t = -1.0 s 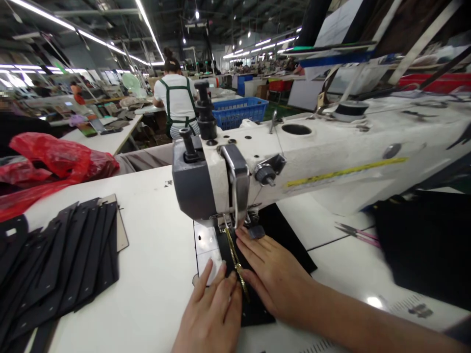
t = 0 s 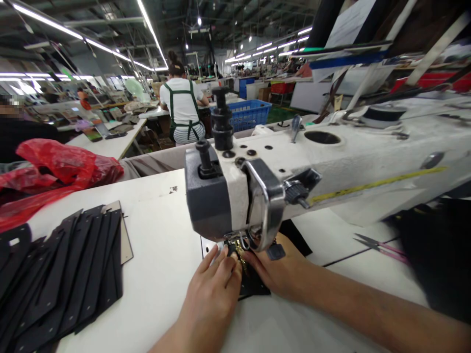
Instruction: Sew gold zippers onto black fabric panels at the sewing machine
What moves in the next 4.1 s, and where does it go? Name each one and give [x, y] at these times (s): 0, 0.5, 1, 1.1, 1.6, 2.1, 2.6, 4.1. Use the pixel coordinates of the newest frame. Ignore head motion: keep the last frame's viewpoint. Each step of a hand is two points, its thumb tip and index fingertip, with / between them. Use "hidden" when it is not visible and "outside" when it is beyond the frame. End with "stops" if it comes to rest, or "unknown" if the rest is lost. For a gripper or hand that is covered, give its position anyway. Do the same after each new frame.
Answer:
black fabric panel with gold zipper: [261, 260] [262, 252] [258, 253] [258, 254] [259, 252] [264, 244] [268, 246] [258, 244]
left hand: [238, 279]/[244, 266] [235, 271]/[242, 262] [231, 270]/[238, 265] [231, 270]/[238, 266] [235, 271]/[244, 257] [235, 272]/[246, 258] [239, 289]/[248, 278] [231, 271]/[239, 265]
right hand: [247, 252]/[237, 247] [245, 246]/[237, 248] [247, 246]/[240, 257] [249, 243]/[244, 252] [240, 239]/[246, 240] [248, 230]/[248, 234] [251, 289]/[240, 273] [254, 259]/[242, 254]

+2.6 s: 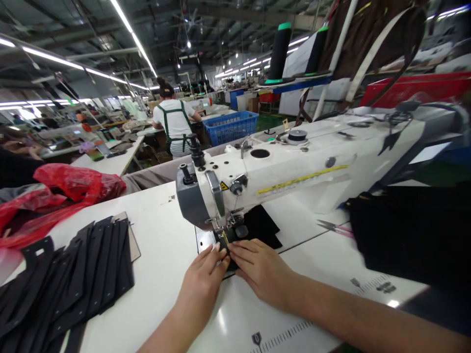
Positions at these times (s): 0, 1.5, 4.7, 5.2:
black fabric panel with gold zipper: [247, 234] [239, 234] [264, 259] [272, 254]
left hand: [223, 266]/[232, 259] [218, 255]/[225, 251] [265, 304]/[275, 294] [268, 296]/[291, 278]
right hand: [234, 267]/[227, 258] [235, 245]/[228, 243] unknown

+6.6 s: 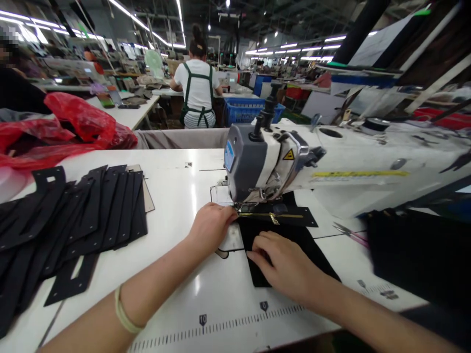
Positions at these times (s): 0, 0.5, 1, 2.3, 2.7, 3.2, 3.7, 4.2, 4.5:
black fabric panel with gold zipper: [280, 235] [272, 239] [275, 240] [288, 230] [286, 235] stops
left hand: [235, 214]/[235, 218] [230, 216]/[233, 214] [245, 239]/[242, 240] [235, 222]/[242, 219] [238, 221]/[241, 219] stops
right hand: [253, 251]/[255, 261] [265, 249]/[270, 256] [264, 251]/[267, 260] [253, 220]/[245, 219] [251, 221]/[240, 218] [248, 224]/[237, 221] [250, 224]/[240, 222] [251, 223]/[237, 217] [252, 220]/[240, 216]

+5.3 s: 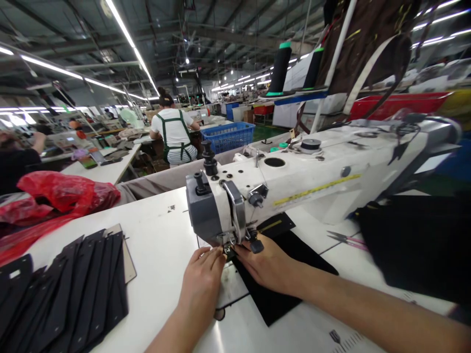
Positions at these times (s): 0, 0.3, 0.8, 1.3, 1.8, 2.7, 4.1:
black fabric panel with gold zipper: [278, 263] [280, 261] [279, 260] [294, 284] [326, 346] outside outside
left hand: [223, 259]/[229, 258] [223, 256]/[228, 257] [223, 261]/[229, 259] [239, 307]/[247, 298] [247, 337]/[264, 326] outside outside
right hand: [241, 255]/[236, 257] [241, 254]/[236, 256] [242, 256]/[232, 257] [263, 299]/[253, 262] [357, 315]/[333, 295] outside outside

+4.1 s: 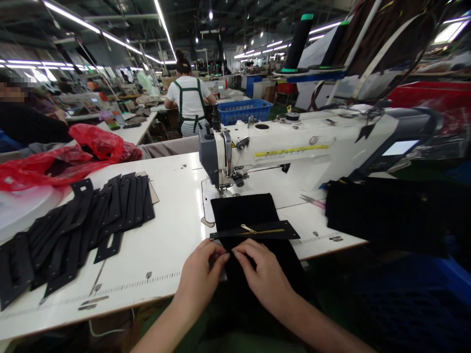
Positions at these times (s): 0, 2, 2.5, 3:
black fabric panel with gold zipper: [254, 245] outside outside outside
left hand: [223, 253]/[225, 259] outside unknown

